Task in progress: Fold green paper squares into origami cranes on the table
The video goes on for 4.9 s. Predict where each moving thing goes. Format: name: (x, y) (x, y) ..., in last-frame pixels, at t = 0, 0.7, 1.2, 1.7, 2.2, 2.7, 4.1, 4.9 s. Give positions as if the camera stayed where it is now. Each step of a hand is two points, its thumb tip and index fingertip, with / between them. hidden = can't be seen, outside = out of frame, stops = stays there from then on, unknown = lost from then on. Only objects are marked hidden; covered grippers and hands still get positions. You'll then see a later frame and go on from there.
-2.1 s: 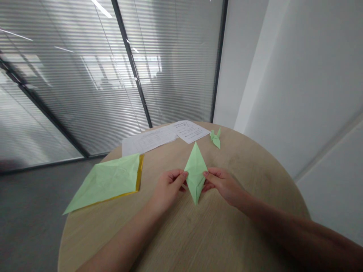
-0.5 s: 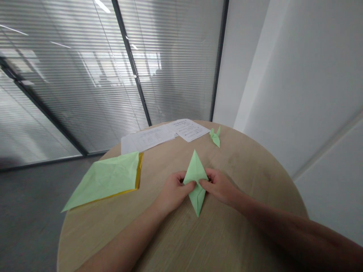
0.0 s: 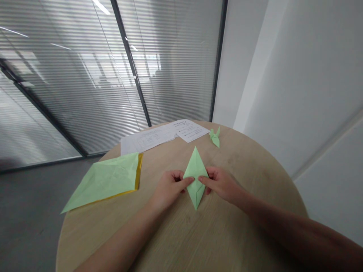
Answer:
green diamond-shaped folded paper: (196, 177) (196, 174) (195, 174) (191, 171) stops
left hand: (194, 179)/(189, 185) (189, 174)/(185, 181) (187, 171)/(186, 177) (182, 168)/(182, 175) (183, 171)/(181, 160) (182, 169)/(184, 168) (188, 175)/(187, 171) (183, 181)/(189, 168)
right hand: (197, 179)/(198, 183) (199, 174)/(206, 179) (202, 172)/(205, 179) (200, 170)/(200, 176) (203, 167)/(202, 172) (200, 171)/(199, 172) (201, 173)/(200, 171) (197, 181)/(203, 170)

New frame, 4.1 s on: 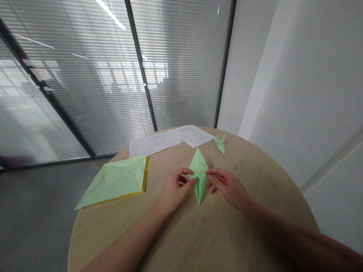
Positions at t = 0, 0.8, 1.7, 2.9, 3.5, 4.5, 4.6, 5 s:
green diamond-shaped folded paper: (199, 175) (200, 174) (201, 174) (206, 182) (204, 180) (200, 179) stops
left hand: (195, 179)/(193, 175) (190, 185)/(196, 172) (186, 182)/(195, 170) (195, 179)/(202, 175) (194, 176)/(195, 172) (190, 175)/(185, 178) (190, 177)/(190, 180) (194, 182)/(197, 171)
right hand: (207, 177)/(206, 176) (203, 185)/(208, 175) (210, 179)/(209, 168) (207, 177)/(206, 179) (206, 179)/(205, 173) (210, 173)/(199, 171) (209, 175)/(199, 172) (204, 180)/(199, 178)

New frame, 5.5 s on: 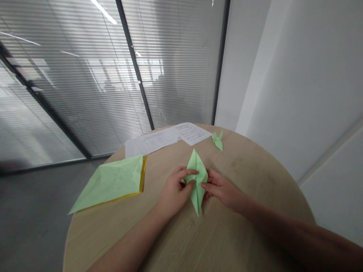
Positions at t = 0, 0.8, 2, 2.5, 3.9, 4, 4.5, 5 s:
green diamond-shaped folded paper: (197, 180) (193, 186) (195, 188) (199, 189) (203, 213) (203, 212) (201, 198) (199, 198)
left hand: (193, 181)/(199, 176) (193, 178)/(193, 168) (189, 169)/(193, 170) (197, 179)/(194, 191) (195, 174)/(198, 180) (195, 174)/(197, 179) (195, 175)/(196, 183) (196, 178)/(194, 192)
right hand: (199, 185)/(195, 175) (193, 198)/(189, 186) (197, 184)/(203, 193) (198, 184)/(199, 188) (198, 215)/(212, 219) (198, 214)/(211, 219) (197, 200)/(207, 209) (200, 181)/(201, 189)

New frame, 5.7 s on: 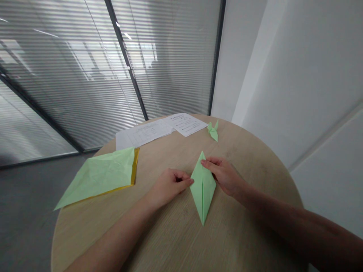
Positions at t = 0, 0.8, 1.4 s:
green diamond-shaped folded paper: (203, 185) (208, 172) (203, 187)
left hand: (194, 180)/(189, 191) (201, 189)/(198, 196) (185, 171)/(187, 176)
right hand: (200, 163)/(202, 170) (211, 151)/(205, 157) (198, 162)/(199, 170)

